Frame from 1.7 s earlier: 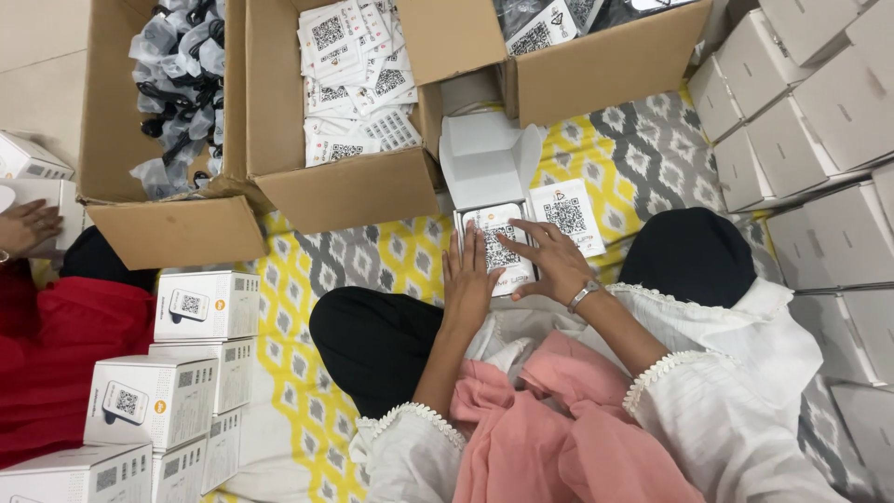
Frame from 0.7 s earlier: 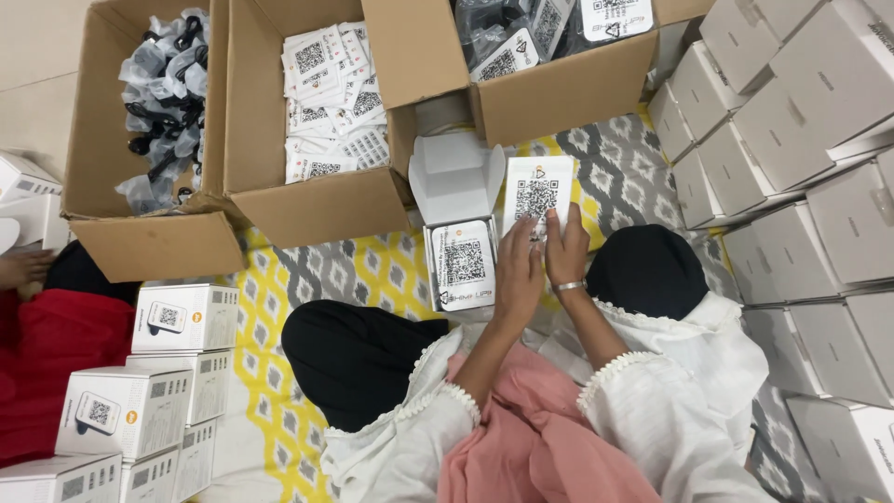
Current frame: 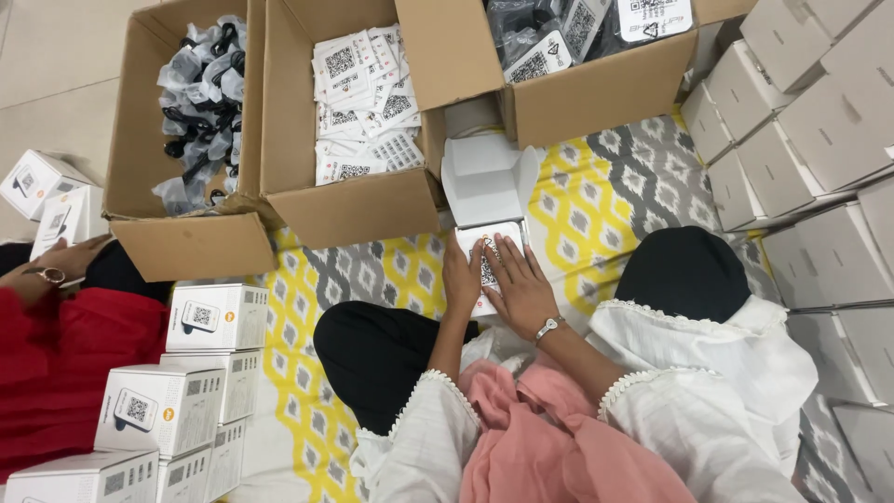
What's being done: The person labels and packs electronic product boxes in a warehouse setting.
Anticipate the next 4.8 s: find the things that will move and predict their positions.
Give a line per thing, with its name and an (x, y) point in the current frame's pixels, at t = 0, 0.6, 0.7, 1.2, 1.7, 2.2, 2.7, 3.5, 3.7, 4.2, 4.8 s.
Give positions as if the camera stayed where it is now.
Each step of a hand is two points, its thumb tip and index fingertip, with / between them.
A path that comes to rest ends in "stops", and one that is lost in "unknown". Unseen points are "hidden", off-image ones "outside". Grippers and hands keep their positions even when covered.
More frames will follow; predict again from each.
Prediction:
white product box: (492, 254) (503, 269) (505, 270) (515, 276) (495, 253) (504, 269) (504, 270) (505, 271) (505, 270) (508, 278) (501, 287)
white QR code card: (492, 268) (498, 289) (499, 289) (495, 296) (490, 266) (497, 285) (497, 285) (497, 285) (497, 285) hidden hidden
left hand: (480, 241)/(453, 226) (484, 238)/(478, 233) (483, 240)/(477, 234) (489, 267)/(474, 228) (477, 227)/(461, 193) (465, 279)/(434, 217) (462, 277)/(457, 229) (459, 287)/(456, 232) (458, 289)/(456, 233) (431, 271)/(462, 255) (485, 294)/(466, 274)
right hand: (485, 288)/(487, 246) (493, 312)/(498, 268) (494, 313)/(498, 270) (493, 296)/(501, 253) (489, 283)/(493, 239) (552, 277)/(569, 264) (566, 253)/(554, 241) (562, 254)/(553, 237) (561, 254)/(550, 237) (554, 255)/(543, 243) (512, 290)/(534, 256)

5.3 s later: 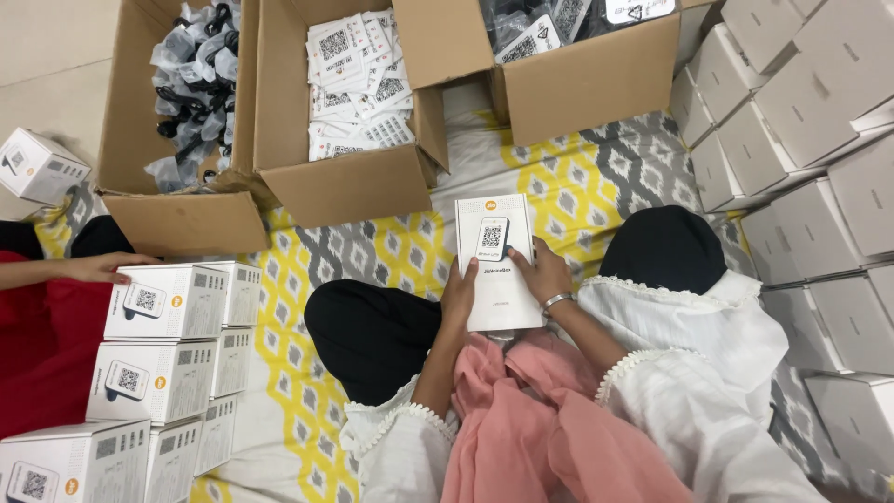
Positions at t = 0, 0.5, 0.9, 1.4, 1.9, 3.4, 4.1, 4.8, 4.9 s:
white product box: (499, 263) (493, 229) (492, 220) (492, 212) (493, 213) (492, 222) (488, 238) (593, 173) (624, 141)
left hand: (478, 262)/(465, 253) (451, 191)/(453, 193) (439, 179)/(462, 187) (445, 170)/(446, 174) (442, 169)/(445, 175) (460, 227)/(464, 193) (453, 214)/(461, 210) (573, 158)/(561, 136) (603, 132)/(588, 106)
right hand: (510, 250)/(532, 237) (521, 191)/(514, 193) (521, 182)/(510, 178) (487, 226)/(485, 191) (477, 212)/(476, 186) (541, 176)/(537, 169) (508, 201)/(514, 198) (607, 162)/(654, 142) (630, 152)/(698, 106)

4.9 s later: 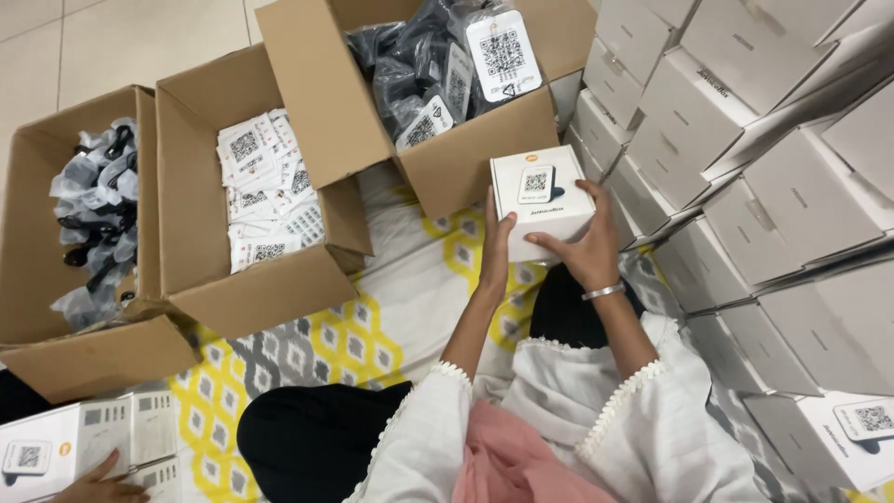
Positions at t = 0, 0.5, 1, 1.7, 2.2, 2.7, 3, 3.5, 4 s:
white product box: (541, 201) (554, 173) (567, 172) (574, 176) stops
white product box: (59, 447) (59, 447) (59, 447) (59, 447) (65, 447) (70, 431) (157, 391) (261, 325) (445, 301)
left hand: (509, 214)/(492, 188) (541, 203)/(516, 180) (504, 225)/(491, 204) (294, 360)/(283, 342) (49, 395)/outside (26, 395)/outside (127, 366)/(79, 403) (239, 352)/(178, 341) (440, 339)/(435, 338)
right hand: (534, 234)/(584, 184) (548, 219)/(539, 173) (531, 225)/(533, 179) (304, 379)/(282, 360) (206, 400)/(209, 387) (213, 359)/(231, 374) (218, 350)/(230, 371) (331, 323)/(314, 314) (460, 326)/(460, 278)

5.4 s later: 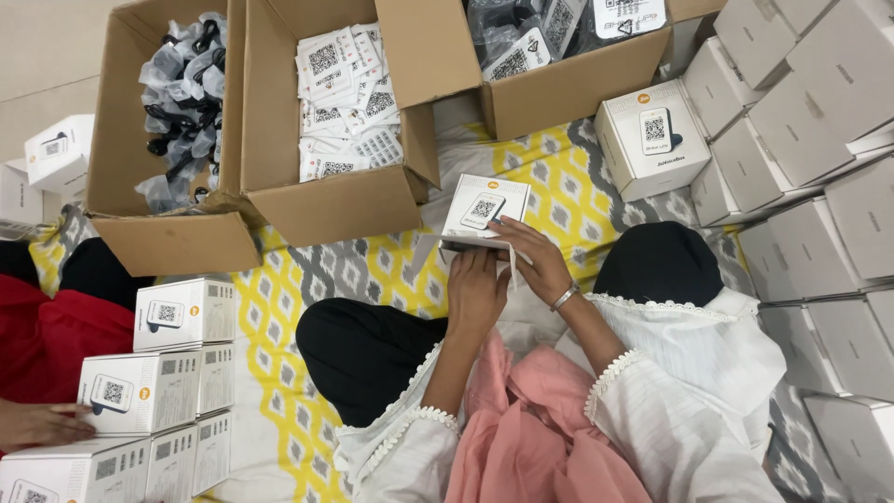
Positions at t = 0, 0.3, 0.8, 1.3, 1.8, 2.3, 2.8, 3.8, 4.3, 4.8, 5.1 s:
plastic-wrapped QR speaker device: (629, 13) (629, 13) (629, 13) (629, 13) (629, 13) (629, 13) outside (513, 253) (514, 307) (480, 258) (487, 244)
left hand: (510, 270)/(496, 250) (521, 279)/(491, 251) (525, 285)/(494, 259) (507, 285)/(499, 274) (515, 271)/(508, 260) (586, 44)/(576, 14) outside (525, 271)/(513, 238) (503, 295)/(499, 282) (454, 248)/(466, 251) (465, 245)/(458, 241)
right hand: (515, 262)/(496, 236) (521, 259)/(504, 235) (527, 162)/(556, 132) (498, 265)/(492, 257) (507, 241)/(498, 234) (596, 137)/(593, 132) (604, 128)/(596, 127) (511, 251)/(504, 225) (533, 253)/(525, 219) (526, 250)/(505, 254) (515, 238)/(498, 245)

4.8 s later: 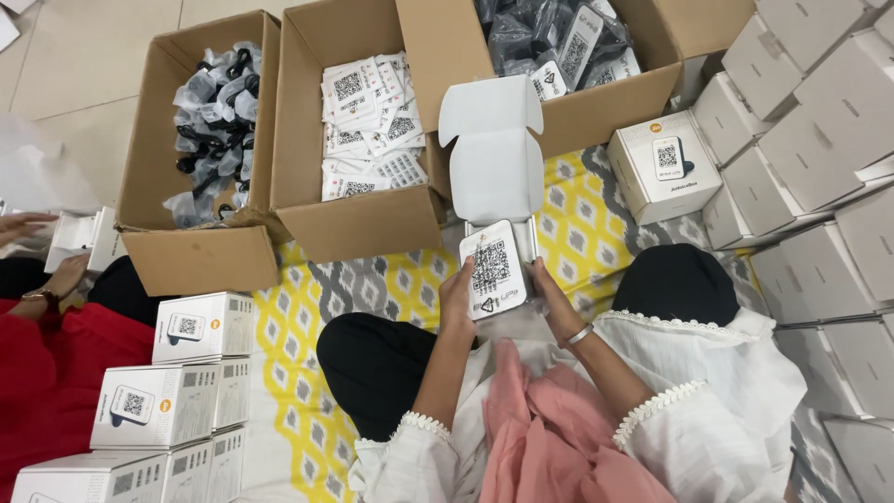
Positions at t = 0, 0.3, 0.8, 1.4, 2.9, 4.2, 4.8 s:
white QR code card: hidden hidden hidden hidden (355, 172) (414, 202) (507, 266)
plastic-wrapped QR speaker device: (493, 270) (501, 256) (500, 258) (499, 259) (497, 251) (497, 251) hidden
left hand: (469, 260)/(480, 263) (478, 258)/(470, 254) (481, 308)/(482, 257) (465, 282)/(481, 263) (371, 176)/(364, 162) (434, 264)/(434, 257) (468, 288)/(473, 296)
right hand: (540, 262)/(518, 267) (529, 250)/(511, 258) (530, 294)/(531, 247) (544, 280)/(531, 256) (407, 200)/(402, 195) (458, 270)/(449, 245) (504, 285)/(506, 251)

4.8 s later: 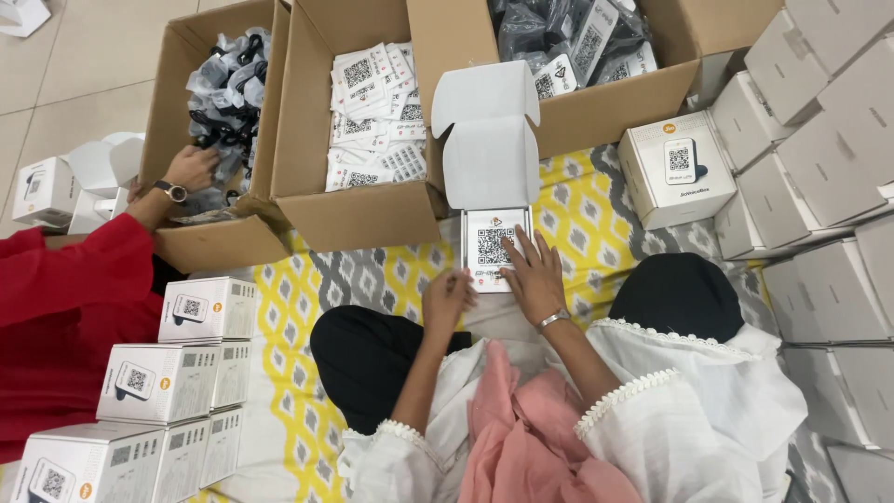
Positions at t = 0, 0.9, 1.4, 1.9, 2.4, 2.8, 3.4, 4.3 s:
white product box: (496, 232) (496, 228) (497, 246) (501, 262) (501, 269) (504, 242) (499, 226) (590, 179)
left hand: (465, 273)/(471, 281) (416, 189)/(450, 186) (429, 200)/(467, 203) (475, 242)/(463, 220) (469, 261)/(468, 252) (460, 228)/(474, 225) (468, 220)/(459, 205) (564, 199)/(537, 167)
right hand: (501, 271)/(505, 237) (546, 239)/(550, 228) (562, 241)/(550, 241) (565, 236)/(553, 242) (517, 258)/(531, 249) (535, 230)/(541, 223) (526, 222)/(537, 201) (599, 235)/(652, 161)

